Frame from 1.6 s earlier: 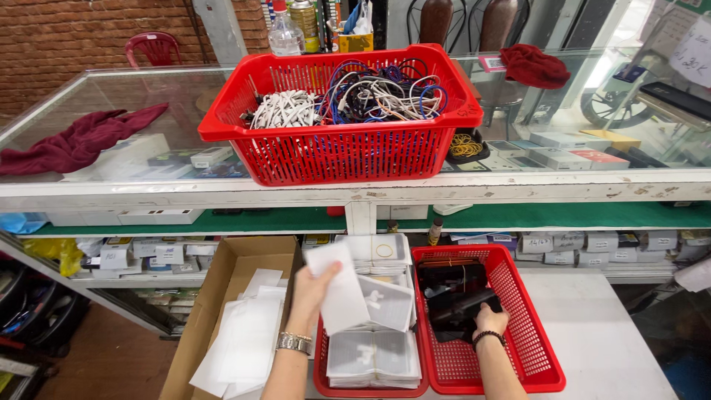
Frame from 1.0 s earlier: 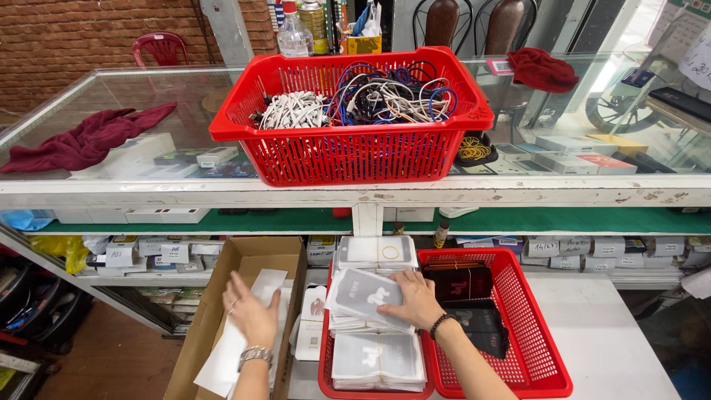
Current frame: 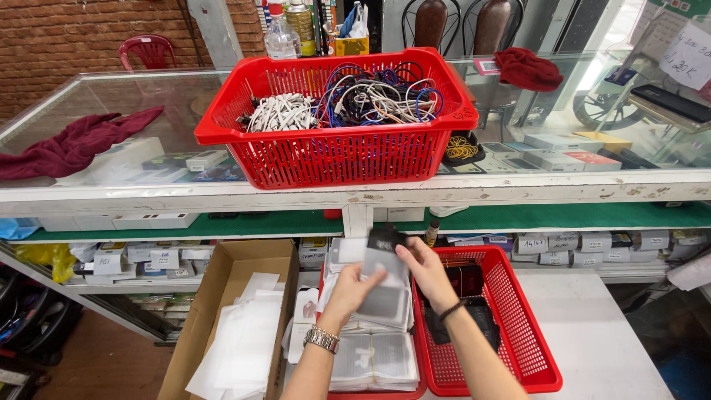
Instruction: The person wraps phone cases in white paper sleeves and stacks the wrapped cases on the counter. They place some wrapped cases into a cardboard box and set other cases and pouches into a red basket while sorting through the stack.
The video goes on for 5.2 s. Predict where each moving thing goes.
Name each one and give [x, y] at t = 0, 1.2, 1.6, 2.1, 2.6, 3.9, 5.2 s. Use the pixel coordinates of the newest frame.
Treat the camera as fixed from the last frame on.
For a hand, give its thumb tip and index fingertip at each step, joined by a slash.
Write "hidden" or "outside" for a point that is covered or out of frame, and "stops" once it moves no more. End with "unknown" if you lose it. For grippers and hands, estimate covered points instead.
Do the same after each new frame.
white paper sleeve: [381, 284] [241, 342] [241, 342] [241, 342] [241, 342] hidden hidden
white paper sleeve: hidden [362, 300] [366, 274] [398, 302] [342, 290] [237, 349] [237, 349]
white paper sleeve: hidden hidden [369, 327] [369, 327] [369, 327] [366, 279] [269, 285]
black phone panel: [386, 253] [469, 322] [469, 322] [469, 322] hidden hidden hidden
black phone panel: hidden [363, 300] [367, 277] [393, 260] [458, 308] [468, 325] [468, 325]
black phone panel: hidden hidden [369, 327] [369, 327] [369, 327] [362, 258] [472, 325]
left hand: [383, 272]/[385, 272] [287, 285]/[243, 268] [356, 250]/[358, 245] [400, 282]/[399, 280] [345, 265]/[345, 263] [371, 261]/[372, 261] [273, 274]/[268, 276]
right hand: [397, 248]/[396, 249] [373, 302]/[378, 280] [381, 273]/[380, 270] [393, 254]/[390, 253] [477, 287]/[481, 290] [375, 276]/[374, 270] [367, 297]/[370, 276]

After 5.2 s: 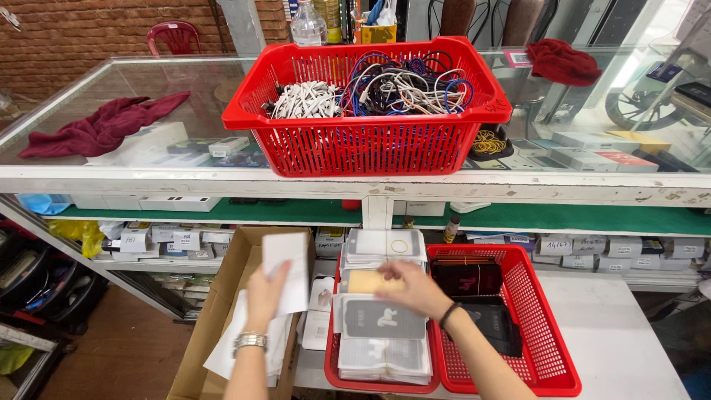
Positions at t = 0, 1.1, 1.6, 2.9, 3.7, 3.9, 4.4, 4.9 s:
white paper sleeve: [286, 272] [258, 325] [258, 325] hidden hidden hidden hidden hidden
white paper sleeve: [381, 318] [391, 290] [374, 296] [252, 329] [252, 329] [252, 329] hidden hidden
white paper sleeve: hidden hidden [404, 319] [373, 269] [377, 299] [327, 286] [253, 317] [253, 317]
white paper sleeve: hidden hidden hidden [400, 316] [400, 316] [400, 316] [379, 314] [375, 256]
black phone panel: [383, 318] [400, 251] [472, 302] [478, 317] hidden hidden hidden hidden
black phone panel: hidden hidden [404, 319] [374, 271] [483, 282] [473, 307] [478, 322] [478, 322]
black phone panel: hidden hidden hidden [400, 316] [400, 316] [400, 316] [380, 314] [376, 260]
left hand: [290, 262]/[284, 263] [401, 271]/[402, 273] [382, 270]/[384, 271] [370, 242]/[376, 238] [380, 273]/[380, 270] [320, 261]/[311, 256] [265, 295]/[213, 283] [372, 239]/[375, 239]
right hand: [381, 290]/[385, 269] [415, 247]/[411, 242] [510, 276]/[510, 280] [384, 276]/[380, 268] [511, 264]/[523, 265] [493, 292]/[519, 294] [378, 314]/[384, 295] [385, 276]/[380, 270]

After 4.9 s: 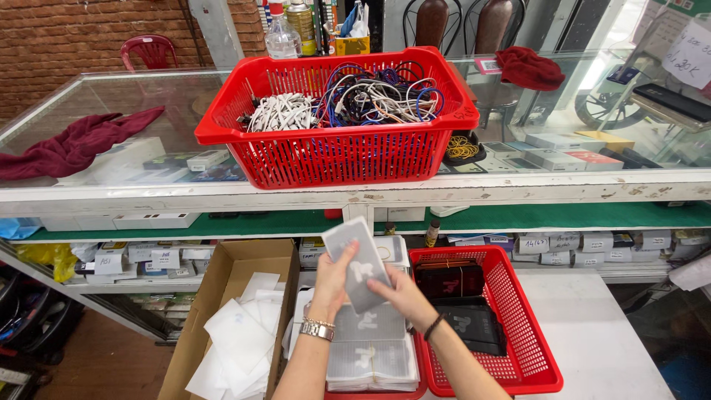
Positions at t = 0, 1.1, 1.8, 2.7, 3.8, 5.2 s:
white paper sleeve: [357, 264] [365, 280] [235, 341] [235, 341] [235, 341] hidden
white paper sleeve: [370, 322] [370, 322] [361, 297] [379, 308] [322, 298] hidden
black phone panel: [359, 268] [473, 324] [473, 324] hidden hidden hidden
black phone panel: [370, 322] [370, 322] [361, 297] [394, 263] [465, 326] hidden
stack of white paper sleeves: hidden hidden hidden hidden [245, 346] [261, 336]
left hand: [356, 246]/[359, 246] [364, 258]/[366, 259] [244, 290]/[188, 299] [391, 289]/[392, 293] [307, 256]/[313, 259] [278, 320]/[264, 331]
right hand: [370, 283]/[366, 278] [427, 263]/[435, 259] [366, 293]/[370, 287] [400, 242]/[399, 245] [334, 292]/[342, 303] [267, 356]/[277, 321]

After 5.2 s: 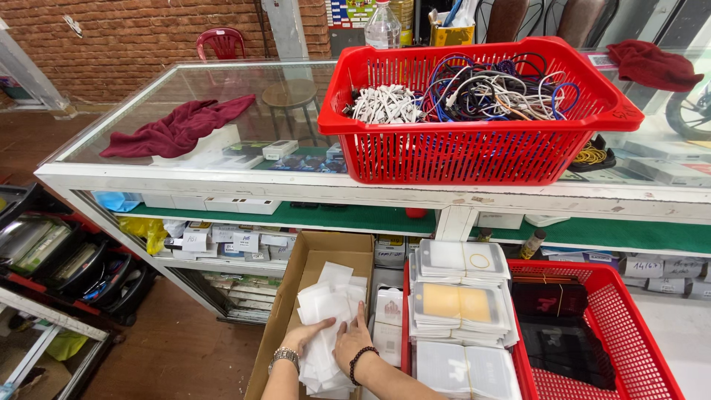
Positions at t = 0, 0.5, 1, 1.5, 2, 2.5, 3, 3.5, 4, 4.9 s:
stack of white paper sleeves: [329, 328] [320, 326] [335, 316] [335, 307] [334, 315] [363, 263] [384, 287] [450, 261] [430, 280] [450, 286]
left hand: [346, 314]/[328, 322] [331, 324]/[321, 319] [330, 326]/[325, 301] [326, 308]/[323, 303] [335, 305]/[329, 294] [307, 271]/[301, 284] [337, 296]/[330, 287] [372, 296]/[409, 282] [361, 281]/[355, 270] [402, 270]/[389, 250]
right hand: [332, 348]/[342, 314] [329, 328]/[337, 313] [355, 250]/[354, 247] [347, 248]/[348, 244] [344, 281]/[363, 255] [373, 257]/[365, 256] [398, 280]/[392, 276] [459, 270]/[453, 214] [450, 302]/[433, 260] [440, 318]/[433, 251]

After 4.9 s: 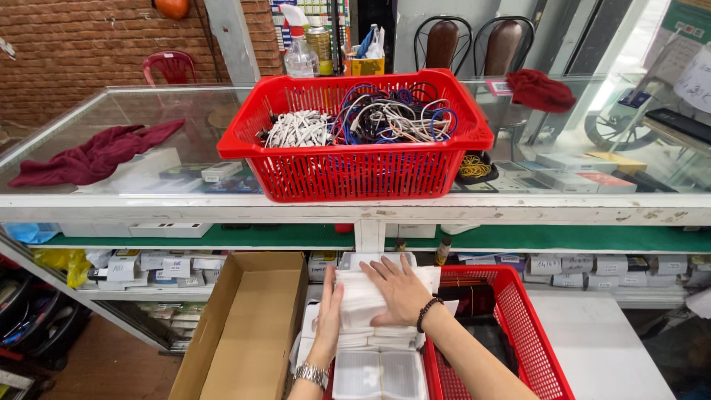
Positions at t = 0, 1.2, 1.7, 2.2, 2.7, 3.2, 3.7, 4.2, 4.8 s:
stack of white paper sleeves: [378, 296] [380, 296] [359, 297] [356, 299] [370, 280] [343, 297] [346, 300] [333, 307] [335, 327]
yellow rubber band: [394, 269] [394, 269] [394, 269] [394, 269] [394, 269] [394, 269] [391, 270] [364, 294] [342, 304]
left hand: [334, 284]/[326, 266] [313, 274]/[338, 263] [311, 279]/[337, 272] [305, 284]/[321, 264] [362, 302]/[354, 270] [335, 277]/[334, 273] [334, 289]/[350, 286] [317, 293]/[346, 290] [354, 320]/[347, 273]
right hand: [373, 329]/[364, 263] [433, 259]/[428, 248] [373, 318]/[367, 275] [369, 313]/[370, 277] [365, 307]/[384, 271] [338, 301]/[357, 273] [390, 260]/[395, 257] [368, 274]/[363, 283] [350, 318]/[331, 289]

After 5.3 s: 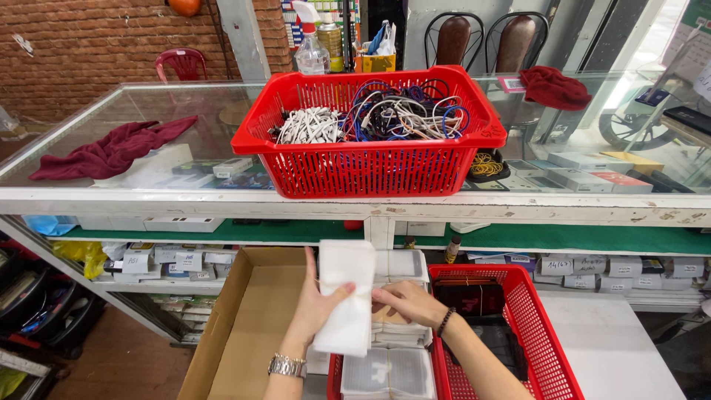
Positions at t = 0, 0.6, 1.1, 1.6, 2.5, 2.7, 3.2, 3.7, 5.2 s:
stack of white paper sleeves: [345, 297] [331, 292] [359, 284] [344, 292] [266, 273] [269, 285] stops
yellow rubber band: [348, 290] [330, 287] [357, 282] [345, 290] [265, 269] [269, 282] stops
stack of black phone panels: [495, 344] [495, 344] [495, 344] [495, 344] [495, 344] [495, 344] [477, 341] [490, 345] [400, 269]
left hand: [353, 287]/[308, 249] [335, 279]/[283, 255] [340, 284]/[312, 273] [340, 281]/[345, 279] [253, 269]/[263, 266] [269, 275]/[251, 305] [444, 282]/[449, 273] [453, 343]/[456, 322] [382, 290]/[376, 267]
right hand: [377, 287]/[381, 306] [382, 265]/[385, 256] [370, 268]/[369, 273] [347, 282]/[353, 271] [371, 282]/[365, 279] [391, 287]/[384, 283] [511, 331]/[497, 319] [496, 352]/[484, 353] [392, 288]/[402, 267]

